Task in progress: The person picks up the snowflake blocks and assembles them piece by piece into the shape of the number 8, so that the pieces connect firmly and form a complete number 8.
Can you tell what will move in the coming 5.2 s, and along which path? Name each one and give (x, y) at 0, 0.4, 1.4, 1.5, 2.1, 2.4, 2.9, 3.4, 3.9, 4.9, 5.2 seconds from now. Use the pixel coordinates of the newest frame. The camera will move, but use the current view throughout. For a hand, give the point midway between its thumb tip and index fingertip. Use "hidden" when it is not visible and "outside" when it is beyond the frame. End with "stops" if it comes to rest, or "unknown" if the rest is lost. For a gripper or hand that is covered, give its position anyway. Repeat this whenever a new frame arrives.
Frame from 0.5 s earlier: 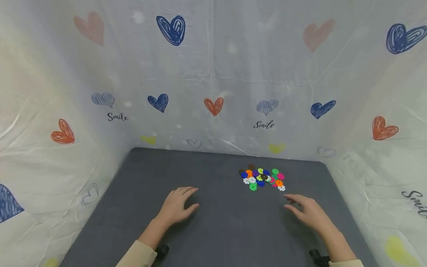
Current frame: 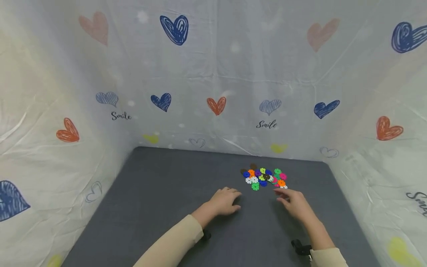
green snowflake block: (256, 187) (256, 187) (242, 205) (242, 205) (227, 199) (227, 196) (226, 198) (228, 201) stops
white snowflake block: (254, 179) (254, 179) (254, 179) (255, 179) (257, 181) (250, 185) (235, 198) stops
left hand: (240, 200) (254, 195) (242, 205) (242, 205) (227, 199) (226, 196) (225, 198) (226, 200) (225, 200) (227, 196) (229, 199)
right hand: (274, 196) (265, 187) (252, 177) (253, 177) (254, 183) (248, 187) (234, 198) (231, 199) (229, 199) (241, 188) (250, 185)

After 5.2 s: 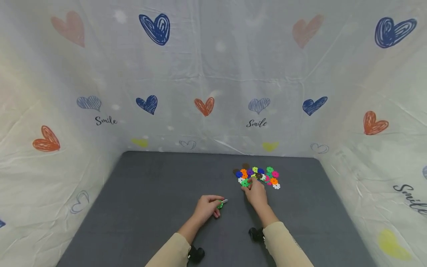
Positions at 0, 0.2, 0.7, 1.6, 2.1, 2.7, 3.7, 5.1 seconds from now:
green snowflake block: (247, 182) (247, 182) (249, 183) (238, 191) (230, 197) (226, 199) (228, 197) (225, 201)
right hand: (243, 185) (244, 183) (244, 184) (236, 190) (228, 194) (225, 196) (228, 194) (242, 188)

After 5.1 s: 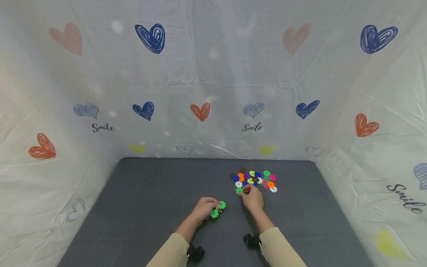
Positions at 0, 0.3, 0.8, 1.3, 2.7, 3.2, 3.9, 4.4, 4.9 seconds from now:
green snowflake block: (239, 191) (232, 194) (228, 202) (226, 202) (225, 203) (224, 204) (222, 201) (220, 200) (218, 200)
white snowflake block: (238, 184) (238, 184) (238, 184) (238, 184) (238, 184) (238, 184) (238, 184) (237, 188) (233, 192)
right hand: (239, 192) (233, 196) (229, 202) (227, 203) (223, 204) (224, 203) (238, 186) (238, 189) (234, 192)

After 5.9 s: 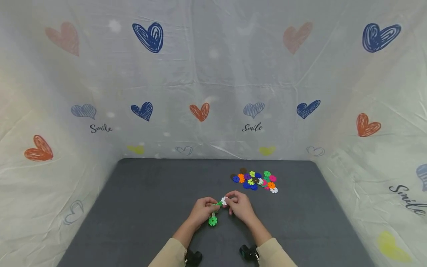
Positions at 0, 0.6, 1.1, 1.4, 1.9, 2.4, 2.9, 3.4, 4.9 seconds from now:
green snowflake block: (213, 221) (212, 222) (223, 230) (224, 223) (223, 222) (224, 223) (223, 223) (222, 224) (216, 227)
white snowflake block: (213, 215) (213, 216) (219, 224) (220, 218) (219, 216) (220, 217) (220, 218) (219, 218) (215, 221)
blue snowflake block: (246, 185) (246, 185) (246, 185) (246, 185) (246, 185) (246, 186) (245, 190) (227, 198) (224, 202)
right hand: (224, 198) (221, 201) (222, 200) (235, 190) (244, 187) (244, 187) (243, 191) (227, 199) (223, 202)

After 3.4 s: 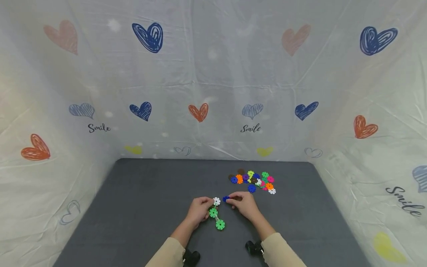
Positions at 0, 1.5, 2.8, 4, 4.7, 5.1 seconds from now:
white snowflake block: (217, 219) (213, 221) (215, 223) (215, 225) stops
green snowflake block: (213, 213) (212, 215) (211, 217) stops
blue snowflake block: (252, 188) (252, 188) (252, 191) (224, 201) stops
right hand: (226, 200) (221, 202) (249, 194) (221, 197) stops

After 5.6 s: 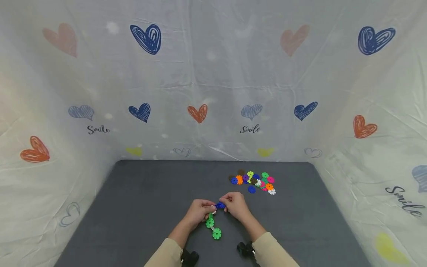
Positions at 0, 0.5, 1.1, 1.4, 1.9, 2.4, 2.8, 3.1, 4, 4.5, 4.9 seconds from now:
green snowflake block: (217, 234) (218, 233) (218, 233) (220, 235) (226, 237) (231, 226) (227, 232) (222, 233) (222, 235) (227, 234) (228, 231)
white snowflake block: (213, 228) (214, 228) (214, 228) (215, 230) (220, 233) (225, 226) (221, 229) (217, 229) (217, 231) (221, 231) (222, 229)
green snowflake block: (209, 223) (211, 223) (210, 223) (211, 224) (215, 229) (219, 224) (216, 226) (212, 225) (211, 227) (215, 228) (216, 228)
blue snowflake block: (252, 189) (252, 189) (252, 189) (252, 189) (252, 189) (252, 189) (248, 192) (233, 195) (223, 201) (223, 201) (218, 200)
right hand: (219, 201) (219, 199) (221, 203) (222, 202) (224, 199) (248, 189) (246, 194) (232, 196) (221, 203) (222, 201) (259, 185)

